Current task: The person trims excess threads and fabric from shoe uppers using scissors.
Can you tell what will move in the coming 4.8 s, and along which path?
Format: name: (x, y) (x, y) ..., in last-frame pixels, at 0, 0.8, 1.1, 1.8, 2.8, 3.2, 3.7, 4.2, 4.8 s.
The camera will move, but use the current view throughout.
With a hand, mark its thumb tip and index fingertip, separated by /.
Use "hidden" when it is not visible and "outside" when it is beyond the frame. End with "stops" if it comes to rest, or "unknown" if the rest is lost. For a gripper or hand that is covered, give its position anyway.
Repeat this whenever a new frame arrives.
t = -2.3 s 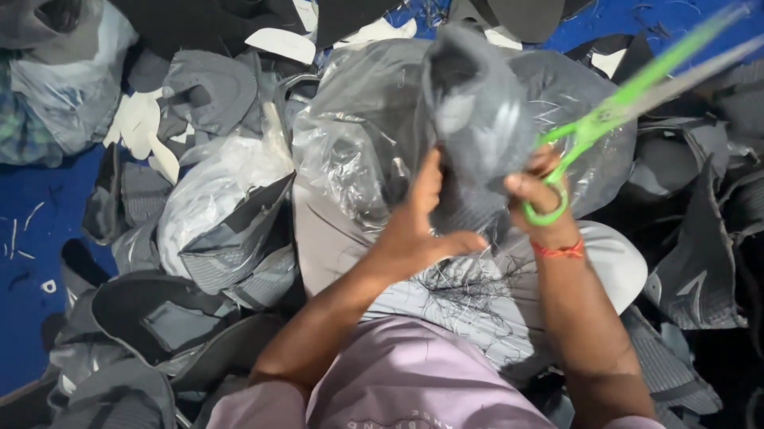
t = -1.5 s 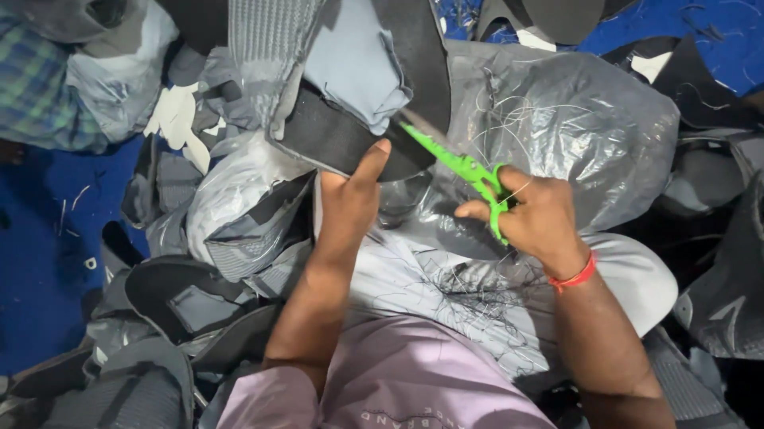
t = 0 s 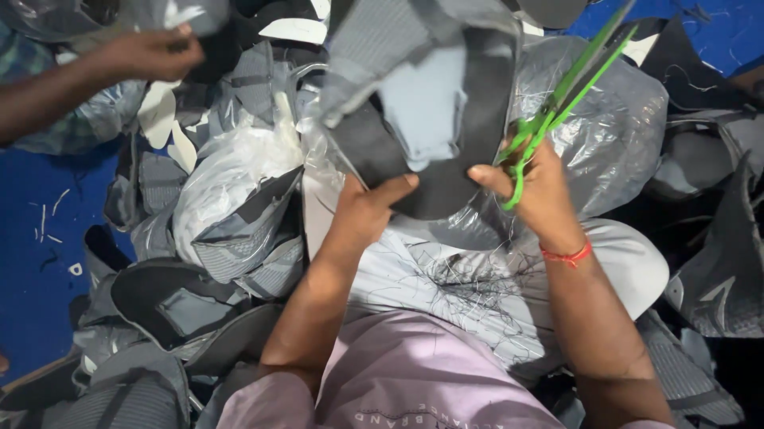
green scissors: (549, 117) (596, 89) (589, 92) (588, 81) (564, 72) (558, 70) (497, 94) (556, 86) (642, 71)
gray shoe upper: (424, 101) (447, 146) (448, 127) hidden hidden hidden hidden hidden hidden
gray shoe upper: hidden (297, 17) (297, 17) (297, 17) outside outside (559, 215) (429, 146) (494, 102)
left hand: (403, 177)/(395, 142) (401, 152)/(424, 152) (427, 142)/(434, 152) (550, 170)/(562, 146) outside outside (490, 165)/(490, 154) (363, 60)/(378, 66) (445, 127)/(429, 83)
right hand: (480, 168)/(512, 149) (528, 125)/(543, 122) (556, 106)/(536, 121) (539, 119)/(539, 125) (521, 109)/(518, 126) (515, 110)/(512, 128) (530, 108)/(535, 106) (516, 173)/(503, 155) (560, 122)/(554, 81)

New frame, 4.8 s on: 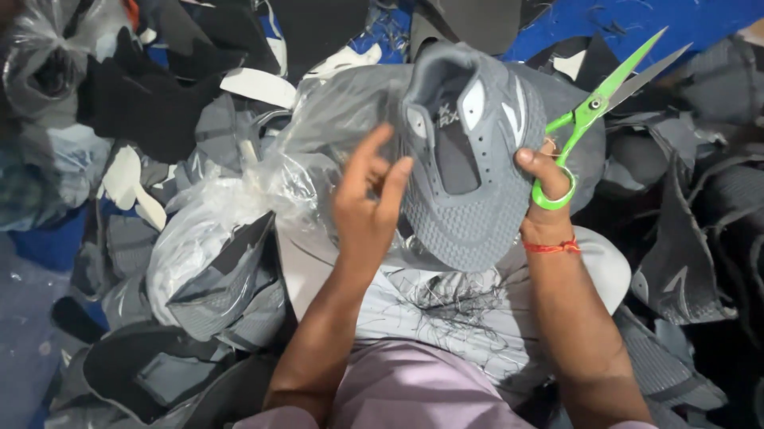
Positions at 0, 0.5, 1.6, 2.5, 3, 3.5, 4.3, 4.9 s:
green scissors: (591, 107) (592, 105) (557, 118) (502, 145) (429, 186) (421, 190) (420, 185) (482, 145)
gray shoe upper: (469, 155) (468, 161) (432, 165) (395, 180) (296, 149) (304, 147) (311, 146) (386, 189)
left hand: (425, 173)/(403, 133) (416, 188)/(415, 180) (385, 171)/(364, 143) (405, 195)/(377, 172) (316, 164)/(273, 143) (330, 170)/(287, 143) (333, 162)/(293, 131) (325, 155)/(346, 145)
right hand: (527, 157)/(516, 119) (529, 161)/(516, 114) (475, 176)/(487, 147) (444, 186)/(450, 188) (413, 231)/(436, 190) (411, 246)/(431, 216) (412, 237)/(427, 218) (431, 217)/(431, 184)

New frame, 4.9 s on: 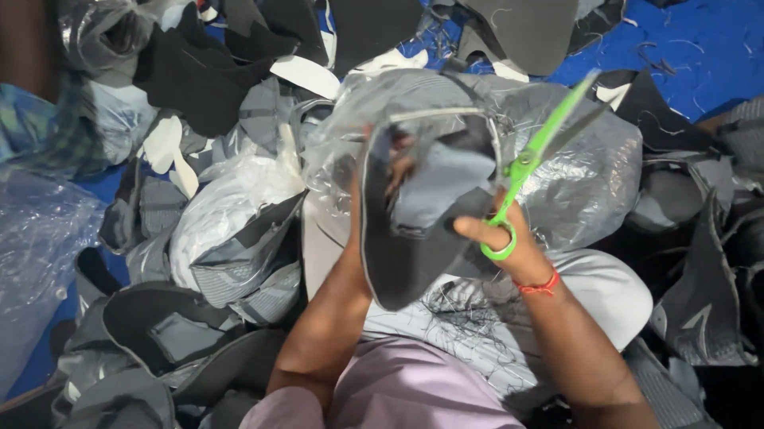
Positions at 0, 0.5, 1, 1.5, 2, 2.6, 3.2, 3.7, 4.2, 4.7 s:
green scissors: (525, 161) (587, 135) (460, 167) (454, 173) (453, 174) (448, 176) (600, 144) (557, 139) (550, 123) (524, 122)
gray shoe upper: (427, 191) (462, 144) (336, 100) (344, 104) (365, 106) (352, 103) (433, 156) (468, 209) (445, 212) (403, 189)
left hand: (368, 151)/(390, 144) (421, 180)/(425, 163) (329, 143)/(323, 122) (322, 138)/(321, 122) (347, 146)/(346, 128) (344, 144)/(343, 124) (403, 187)/(401, 170) (421, 207)/(410, 147) (404, 216)/(394, 145) (355, 199)/(358, 167)
right hand: (464, 225)/(467, 193) (500, 182)/(514, 164) (453, 202)/(495, 192) (448, 206)/(489, 196) (444, 208)/(485, 197) (438, 214)/(484, 206) (516, 162)/(542, 152) (495, 162)/(515, 165) (492, 165)/(503, 161) (490, 167)/(501, 173)

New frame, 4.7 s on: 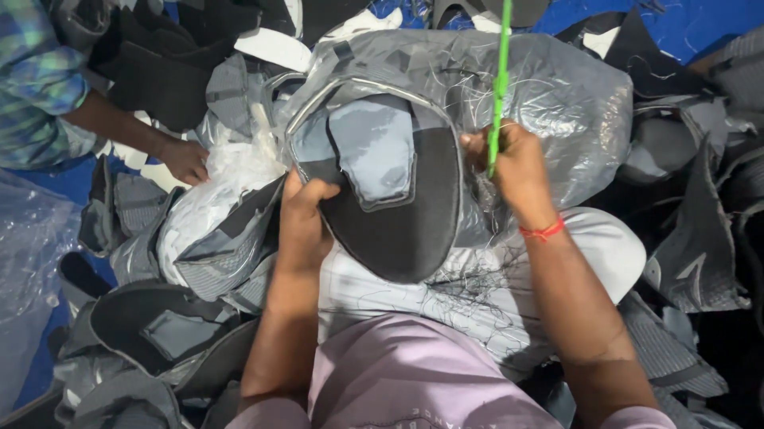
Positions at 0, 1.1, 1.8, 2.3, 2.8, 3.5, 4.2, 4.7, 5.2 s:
green scissors: (500, 89) outside outside outside (709, 152) (669, 98) (610, 111) (597, 92) (675, 99)
gray shoe upper: hidden outside outside (532, 21) (359, 21) (482, 124) (456, 172) (459, 163) (509, 153)
left hand: (331, 189)/(330, 154) (455, 139)/(461, 133) (454, 162)/(462, 158) (461, 139)/(477, 80) (423, 100)/(412, 57) (437, 204)/(429, 176) (464, 197)/(459, 206) (291, 186)/(310, 190) (433, 222)/(424, 208)
right hand: (469, 141)/(481, 146) outside outside (616, 37)/(634, 17) (606, 134)/(604, 128) (561, 167)/(583, 140) (517, 195)/(533, 162) (518, 155)/(535, 137) (584, 165)/(584, 123)

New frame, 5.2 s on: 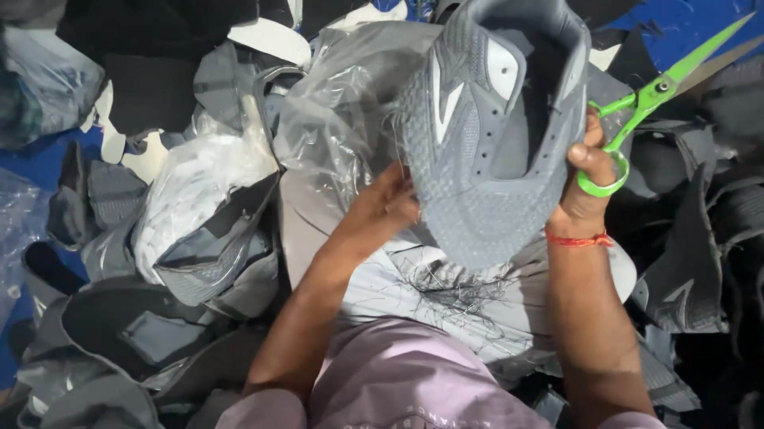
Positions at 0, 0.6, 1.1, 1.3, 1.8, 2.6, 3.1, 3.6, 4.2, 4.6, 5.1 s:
green scissors: (657, 91) (468, 150) (467, 145) (467, 145) (461, 148) (453, 157) (445, 160) (539, 96) (651, 92) (565, 106) (585, 100)
gray shoe upper: (499, 131) (310, 75) (318, 77) (327, 81) (325, 90) (305, 77) (317, 79) (373, 92) (499, 118) (436, 123) (435, 129)
left hand: (420, 195)/(412, 183) (290, 111)/(303, 99) (302, 119)/(286, 104) (297, 123)/(278, 99) (291, 106)/(308, 89) (326, 105)/(317, 90) (328, 108)/(320, 92) (341, 102)/(332, 90) (333, 130)/(335, 118) (390, 128)/(361, 72) (384, 143)/(376, 121)
right hand: (568, 149)/(572, 109) (454, 196)/(501, 175) (453, 190)/(497, 173) (453, 190)/(495, 174) (450, 186)/(497, 177) (441, 194)/(492, 178) (430, 200)/(478, 185) (482, 166)/(498, 161) (543, 150)/(554, 94) (495, 183)/(497, 152) (501, 176)/(506, 144)

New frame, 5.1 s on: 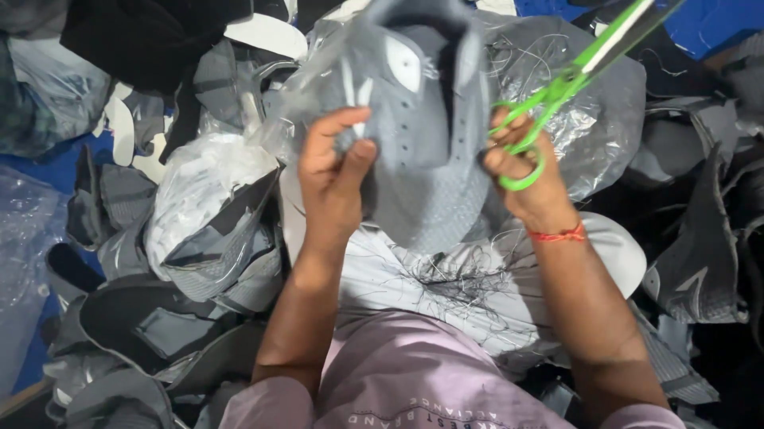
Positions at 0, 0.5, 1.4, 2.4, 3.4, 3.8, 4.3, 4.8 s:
green scissors: (566, 83) (685, 76) (573, 100) (432, 141) (423, 143) (422, 154) (474, 122) (587, 114)
gray shoe upper: (415, 125) (484, 101) (468, 104) (279, 87) (302, 90) (329, 89) (338, 90) (444, 117)
left hand: (363, 143)/(356, 121) (306, 119)/(306, 91) (437, 165)/(405, 104) (317, 127)/(286, 111) (306, 121)/(286, 98) (311, 108)/(285, 82) (320, 115)/(296, 82) (404, 142)/(383, 99)
right hand: (486, 167)/(491, 134) (563, 149)/(589, 114) (494, 169)/(492, 147) (427, 191)/(472, 167) (422, 181)/(463, 172) (418, 198)/(462, 176) (436, 177)/(473, 169) (500, 128)/(522, 129)

